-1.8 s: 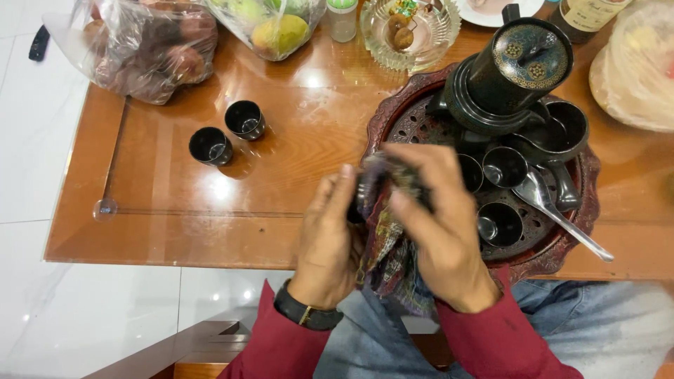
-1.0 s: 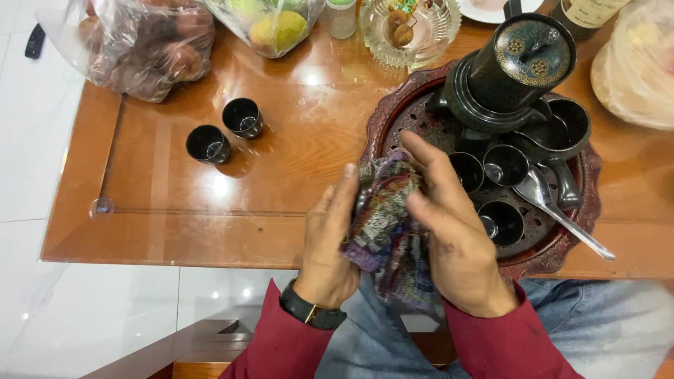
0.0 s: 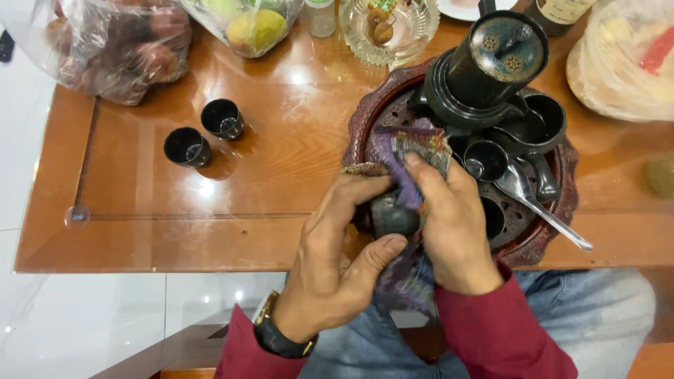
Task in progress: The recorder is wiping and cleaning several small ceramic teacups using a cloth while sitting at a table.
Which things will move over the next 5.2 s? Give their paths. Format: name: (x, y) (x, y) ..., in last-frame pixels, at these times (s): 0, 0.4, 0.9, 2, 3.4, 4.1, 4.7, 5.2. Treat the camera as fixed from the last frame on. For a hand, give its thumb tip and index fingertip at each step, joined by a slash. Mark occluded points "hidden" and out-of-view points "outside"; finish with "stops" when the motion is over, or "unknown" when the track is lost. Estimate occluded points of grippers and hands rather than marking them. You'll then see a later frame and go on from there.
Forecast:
multicolored woven cloth: (413, 200) (423, 195) (419, 198) (394, 202) (375, 229) (380, 211) (377, 197) (367, 201)
small black ceramic teacup: (392, 216) (394, 222) (383, 206) (380, 221) (362, 209) (361, 229) (351, 233) (341, 234)
left hand: (399, 234)/(374, 177) (408, 256)/(386, 166) (396, 240)/(353, 150) (377, 196)/(371, 185) (332, 171)/(333, 194) (344, 191)/(345, 207) (373, 274)/(351, 201) (368, 266)/(336, 201)
right hand: (415, 157)/(396, 149) (412, 170)/(400, 164) (415, 164)/(391, 153) (398, 214)/(380, 152) (369, 215)/(341, 175) (391, 216)/(378, 140) (378, 216)/(362, 148) (363, 216)/(348, 157)

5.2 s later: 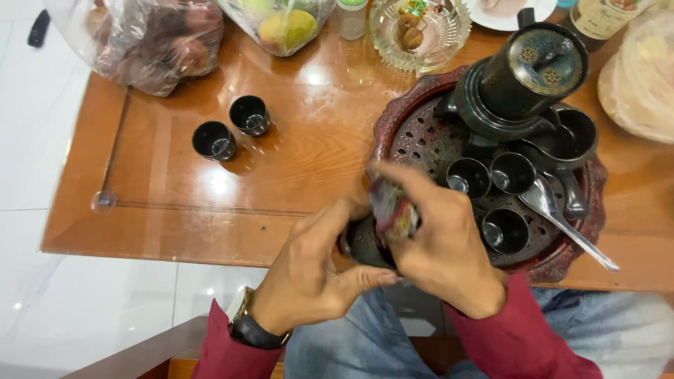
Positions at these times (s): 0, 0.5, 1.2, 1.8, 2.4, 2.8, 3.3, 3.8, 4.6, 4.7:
multicolored woven cloth: (394, 211) (383, 215) (354, 192) (437, 217) (557, 232) (436, 210) (436, 212) (414, 235) (438, 227) (431, 222)
small black ceramic teacup: (369, 242) (343, 214) (279, 135) (288, 140) stops
small black ceramic teacup: (468, 179) (468, 179) (468, 179) (468, 179) (438, 186) (396, 230) (394, 219) (412, 227) (411, 240) (409, 224)
left hand: (394, 277)/(365, 209) (337, 245)/(335, 188) (293, 160)/(272, 120) (370, 173)/(347, 103) (439, 219)/(453, 140) (419, 278)/(410, 182) (386, 184)/(402, 171) (404, 204)/(393, 200) (414, 198)/(392, 224) (426, 206)/(397, 211)
right hand: (388, 225)/(378, 165) (360, 217)/(366, 181) (340, 187)/(341, 154) (432, 205)/(440, 171) (535, 245)/(576, 183) (428, 228)/(422, 170) (420, 215)/(422, 186) (402, 237)/(403, 197) (420, 220)/(457, 141) (412, 219)/(417, 158)

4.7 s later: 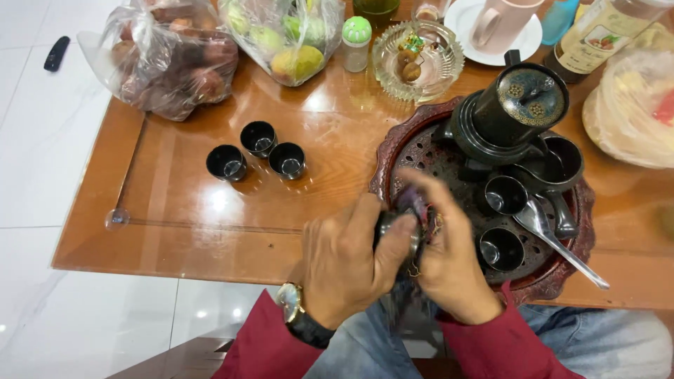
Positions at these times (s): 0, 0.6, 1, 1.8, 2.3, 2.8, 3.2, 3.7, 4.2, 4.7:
multicolored woven cloth: (415, 232) (412, 268) (400, 282) (406, 215) (408, 211) (413, 219) (425, 214) (423, 217) (417, 221) (416, 218)
small black ceramic teacup: (396, 234) (401, 241) (394, 257) (378, 232) (383, 224) (389, 209) (396, 214) (399, 204) (398, 202) (377, 207)
left hand: (408, 215)/(384, 220) (405, 222)/(383, 220) (380, 219)/(373, 236) (375, 203)/(367, 210) (378, 205)/(375, 199) (401, 217)/(380, 186) (395, 210)/(384, 195) (414, 223)/(401, 179) (407, 230)/(387, 178) (385, 230)/(386, 159)
right hand: (398, 229)/(401, 174) (392, 245)/(375, 203) (391, 264)/(377, 204) (384, 207)/(410, 151) (378, 213)/(405, 143) (388, 210)/(391, 152) (386, 207)/(413, 141) (394, 203)/(409, 146) (389, 199)/(396, 155) (418, 213)/(411, 169)

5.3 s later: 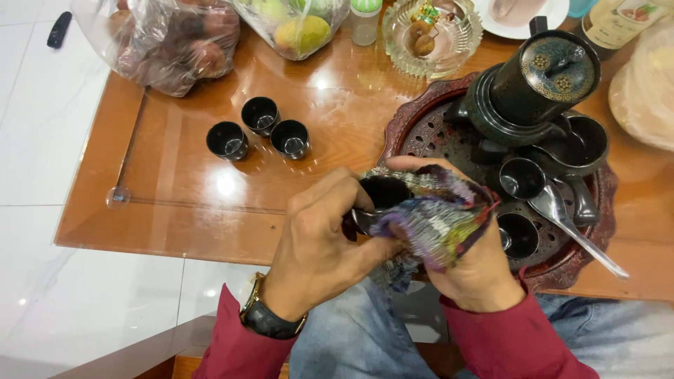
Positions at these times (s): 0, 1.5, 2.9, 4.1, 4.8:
multicolored woven cloth: (434, 216) (391, 243) (404, 219) (431, 221) (443, 217)
small black ceramic teacup: (379, 202) (360, 211) (369, 238) (382, 230) (384, 218)
left hand: (395, 238)/(363, 213) (335, 180)/(367, 197) (351, 209)/(371, 196) (362, 196)/(375, 196) (411, 247)/(360, 163)
right hand: (397, 221)/(398, 163) (360, 256)/(388, 168) (393, 228)/(368, 174) (402, 194)/(418, 163) (423, 187)/(398, 170)

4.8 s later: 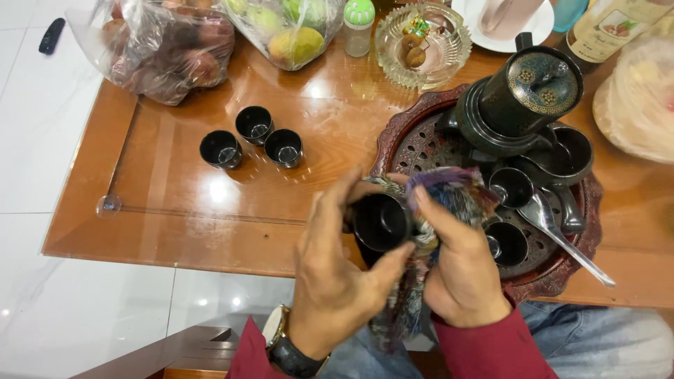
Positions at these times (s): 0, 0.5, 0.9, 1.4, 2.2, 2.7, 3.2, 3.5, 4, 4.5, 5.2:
multicolored woven cloth: (437, 221) (435, 217) (455, 207) (436, 214) (389, 226) (386, 225) (399, 229) (475, 243) (653, 257) (547, 237) (458, 246)
small black ceramic teacup: (381, 221) (393, 225) (384, 231) (382, 231) (268, 189) (252, 173) (253, 169) (268, 173) stops
small black ceramic teacup: (505, 243) (505, 243) (505, 243) (505, 243) (505, 243) (505, 243) (505, 243) (507, 243) (511, 244) (469, 238) (428, 252)
left hand: (407, 250)/(358, 168) (414, 255)/(363, 160) (395, 260)/(339, 149) (401, 260)/(339, 165) (291, 201)/(251, 162) (270, 184)/(242, 146) (274, 182)/(240, 143) (351, 166)/(321, 123) (528, 278)/(515, 212) (488, 264)/(466, 206) (449, 273)/(437, 214)
right hand: (418, 191)/(394, 175) (423, 191)/(400, 192) (439, 189)/(435, 165) (425, 215)/(419, 176) (377, 218)/(378, 185) (380, 224)/(377, 188) (389, 227)/(388, 191) (463, 241)/(472, 197) (648, 251)/(670, 228) (555, 218)/(551, 186) (460, 256)/(451, 200)

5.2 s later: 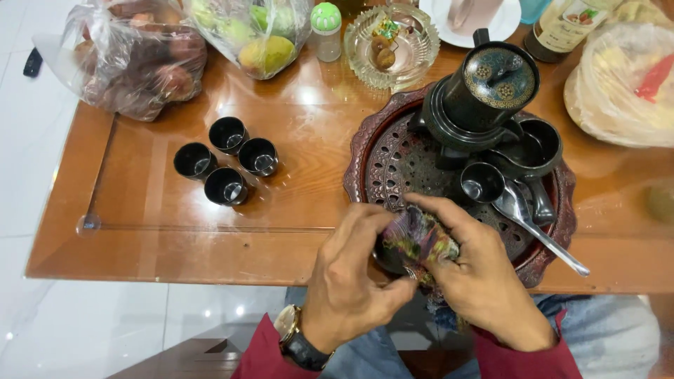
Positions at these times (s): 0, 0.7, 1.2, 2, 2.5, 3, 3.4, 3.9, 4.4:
multicolored woven cloth: (419, 242) (437, 235) (432, 236) (415, 224) (411, 216) (420, 215) (422, 223) (423, 237) (420, 230)
small black ceramic teacup: (391, 251) (406, 233) (408, 236) (395, 232) (380, 222) (393, 215) (394, 227) (387, 230) (385, 227)
left hand: (407, 270)/(389, 213) (420, 237)/(405, 204) (416, 227)/(393, 217) (388, 205)/(380, 207) (387, 204)/(373, 198) (414, 230)/(382, 184) (393, 210)/(374, 214) (387, 211)/(380, 213) (382, 214)/(381, 218)
right hand: (422, 253)/(409, 198) (414, 248)/(403, 196) (393, 245)/(391, 191) (395, 229)/(400, 164) (384, 219)/(392, 160) (392, 226)/(391, 169) (385, 224)/(389, 174) (395, 231)/(407, 167) (378, 222)/(409, 163)

